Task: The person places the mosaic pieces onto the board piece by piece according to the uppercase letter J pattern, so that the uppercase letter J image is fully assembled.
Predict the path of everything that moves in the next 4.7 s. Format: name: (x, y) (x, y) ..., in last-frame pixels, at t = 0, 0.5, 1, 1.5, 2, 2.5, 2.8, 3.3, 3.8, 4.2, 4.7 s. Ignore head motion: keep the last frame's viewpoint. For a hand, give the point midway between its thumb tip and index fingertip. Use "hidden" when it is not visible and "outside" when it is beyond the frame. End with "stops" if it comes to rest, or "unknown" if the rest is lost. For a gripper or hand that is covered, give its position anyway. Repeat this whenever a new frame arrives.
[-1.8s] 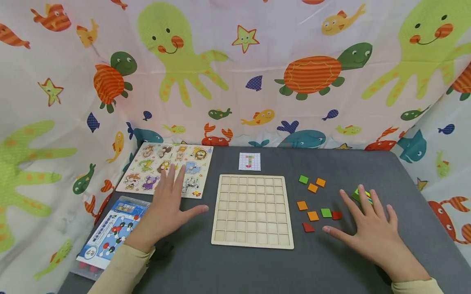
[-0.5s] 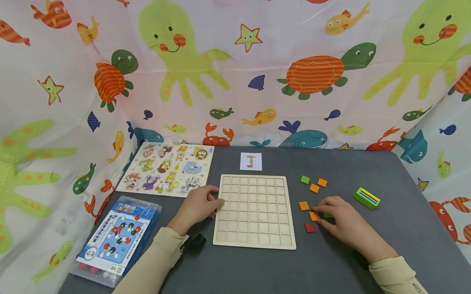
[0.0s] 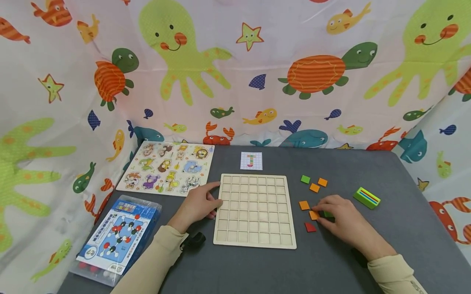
orange square tile: (314, 215) (305, 208) (270, 191) (246, 187) stops
right hand: (314, 214) (305, 208) (271, 192) (248, 187) (246, 188) (247, 189) (246, 188) (247, 189) (271, 187) (304, 184) (323, 182)

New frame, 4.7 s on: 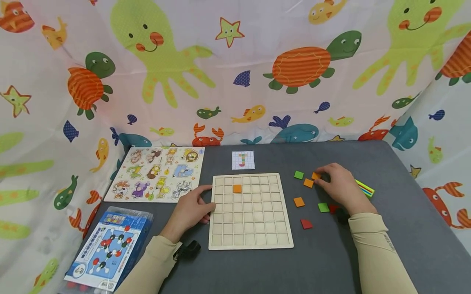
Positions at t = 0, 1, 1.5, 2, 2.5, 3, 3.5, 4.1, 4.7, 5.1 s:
orange square tile: (316, 176) (314, 178) (277, 183) (254, 187) stops
right hand: (316, 177) (314, 178) (279, 183) (256, 187) (256, 187) (257, 187) (256, 187) (266, 183) (318, 205) (320, 206)

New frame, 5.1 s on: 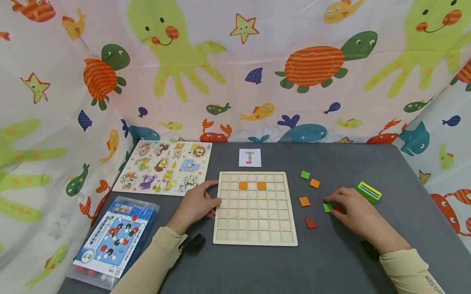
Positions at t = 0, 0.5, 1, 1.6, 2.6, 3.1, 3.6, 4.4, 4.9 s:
green square tile: (328, 207) (328, 207) (301, 193) (255, 185) stops
right hand: (327, 207) (327, 208) (301, 194) (257, 184) (253, 184) (253, 184) (253, 184) (260, 180) (298, 179)

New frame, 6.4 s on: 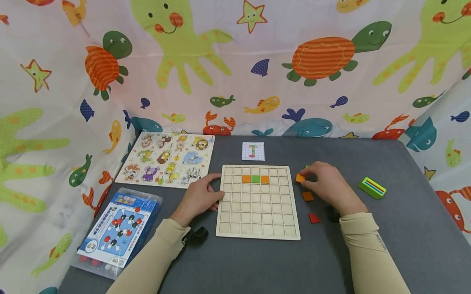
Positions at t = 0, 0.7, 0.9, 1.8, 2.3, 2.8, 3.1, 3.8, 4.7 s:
orange square tile: (300, 178) (257, 187) stops
right hand: (300, 180) (260, 187) (258, 187) (258, 188) (258, 188) (258, 187) (260, 186) (301, 170) (304, 172)

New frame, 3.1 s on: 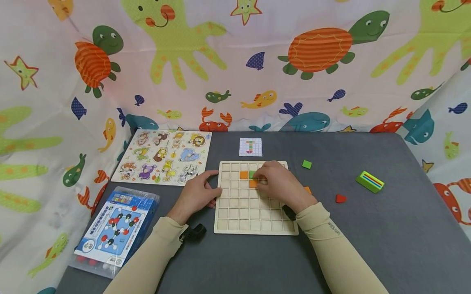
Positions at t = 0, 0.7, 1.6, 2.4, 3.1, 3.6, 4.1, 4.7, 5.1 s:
green square tile: (307, 164) (308, 165) (302, 167) (260, 185) (253, 192) stops
right hand: (257, 182) (299, 165) (302, 167) (263, 185) (256, 193) (256, 193) (256, 193) (277, 186) (301, 189)

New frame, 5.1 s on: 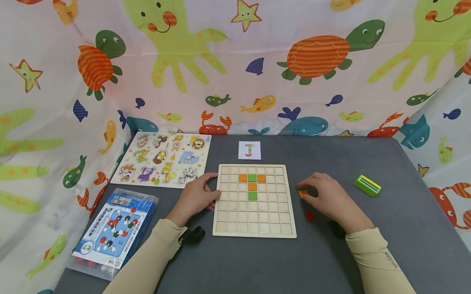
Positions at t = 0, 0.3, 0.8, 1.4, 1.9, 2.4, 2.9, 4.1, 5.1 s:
orange square tile: (303, 193) (304, 194) (303, 193) (283, 194) (258, 199) (251, 204) stops
right hand: (300, 192) (303, 193) (303, 194) (284, 195) (259, 201) (254, 205) (255, 205) (255, 205) (331, 198)

